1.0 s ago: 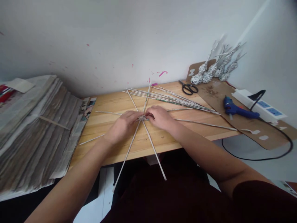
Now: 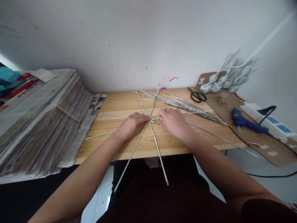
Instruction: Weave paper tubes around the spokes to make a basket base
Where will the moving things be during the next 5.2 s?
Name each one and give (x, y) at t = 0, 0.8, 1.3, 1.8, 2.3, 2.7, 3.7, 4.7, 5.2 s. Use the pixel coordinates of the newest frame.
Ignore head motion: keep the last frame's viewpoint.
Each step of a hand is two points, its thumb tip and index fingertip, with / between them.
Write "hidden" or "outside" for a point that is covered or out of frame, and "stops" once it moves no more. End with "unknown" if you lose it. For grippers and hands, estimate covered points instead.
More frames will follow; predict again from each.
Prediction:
left hand: (146, 123)/(151, 121) (146, 122)/(150, 120) (146, 123)/(150, 120) (146, 125)/(150, 122) (143, 128)/(147, 124) (142, 129)/(146, 123) (144, 130)/(146, 124) (155, 143)/(147, 131) (149, 130)/(148, 125)
right hand: (162, 116)/(160, 117) (151, 104)/(146, 103) (165, 113)/(164, 115) (150, 108)/(152, 110) (153, 99)/(151, 99) (181, 100)/(179, 102) (194, 102)/(193, 102) (180, 105)/(182, 106) (189, 103)/(187, 103)

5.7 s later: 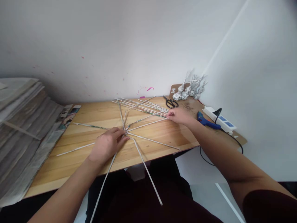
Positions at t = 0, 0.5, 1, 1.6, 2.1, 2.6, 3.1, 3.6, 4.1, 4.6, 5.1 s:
long rolled newspaper tube: hidden hidden hidden hidden (180, 118) (167, 114) (163, 114) (160, 117) (166, 119) (166, 139) (170, 139)
left hand: (127, 137)/(126, 134) (135, 138)/(124, 137) (131, 137)/(127, 133) (129, 138)/(126, 132) (129, 138)/(126, 134) (128, 136)/(127, 133) (126, 134)/(127, 133) (124, 137)/(125, 135) (120, 135)/(122, 136) (117, 131)/(121, 128) (119, 133)/(124, 131)
right hand: (168, 117)/(168, 117) (166, 115)/(165, 116) (167, 114)/(166, 115) (180, 118)/(178, 118) (178, 118)/(178, 120) (164, 113)/(165, 115) (161, 113)/(160, 114) (149, 117)/(146, 117) (152, 116)/(149, 116) (154, 133)/(148, 130) (162, 135)/(160, 135)

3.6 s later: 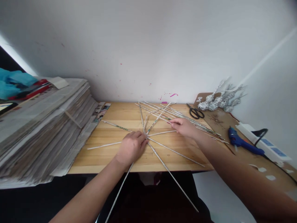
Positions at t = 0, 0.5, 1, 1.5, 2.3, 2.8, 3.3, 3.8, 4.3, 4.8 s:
long rolled newspaper tube: (183, 126) (192, 131) (189, 152) (194, 154) (192, 159) (194, 160) (194, 156) (195, 157) (195, 160) (194, 162)
left hand: (146, 140)/(147, 139) (143, 138)/(144, 139) (140, 133)/(144, 131) (141, 135)/(146, 134) (148, 133)/(149, 135) (143, 131)/(147, 130) (144, 134)/(146, 132) stops
right hand: (171, 124)/(168, 124) (176, 124)/(172, 124) (176, 143)/(169, 138) (186, 148)/(182, 146) (178, 147)/(176, 147) (167, 143)/(162, 142) (166, 141)/(160, 140) (167, 142)/(158, 140) (158, 141)/(151, 139) (155, 142)/(148, 139)

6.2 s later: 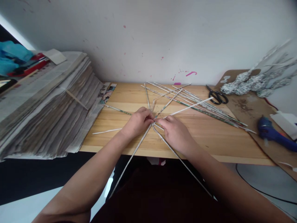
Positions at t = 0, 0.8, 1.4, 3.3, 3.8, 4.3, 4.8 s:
blue hot glue gun: (272, 134) (272, 134) (272, 134) hidden (173, 118) (168, 116) (168, 117)
long rolled newspaper tube: hidden (203, 149) (208, 156) (205, 155) stops

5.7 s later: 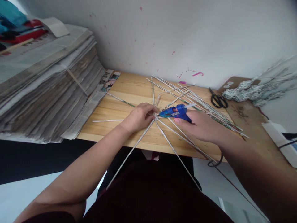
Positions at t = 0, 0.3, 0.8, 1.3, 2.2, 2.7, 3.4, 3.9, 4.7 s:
blue hot glue gun: (175, 112) (176, 112) (205, 120) (274, 144) (262, 137) (268, 143) stops
long rolled newspaper tube: (203, 152) (203, 152) (203, 152) (203, 152) (203, 152) (202, 158) (205, 137) (208, 146) (204, 146)
right hand: (174, 119)/(181, 125) (175, 118)/(181, 124) (204, 126)/(201, 122) (280, 153)/(279, 139) (258, 137)/(250, 133) (171, 119)/(169, 119) (170, 121)/(165, 121) (171, 119)/(166, 118) (168, 121)/(164, 119)

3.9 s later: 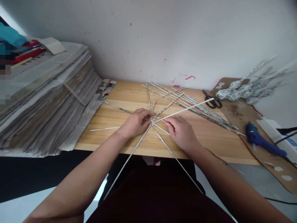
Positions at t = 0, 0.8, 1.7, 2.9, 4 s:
long rolled newspaper tube: (204, 147) (201, 148) (203, 138) (203, 139) (202, 149)
right hand: (167, 122)/(162, 122) (164, 125)/(160, 123) (169, 125)/(158, 121) (169, 128)/(156, 123) (159, 129)/(154, 123)

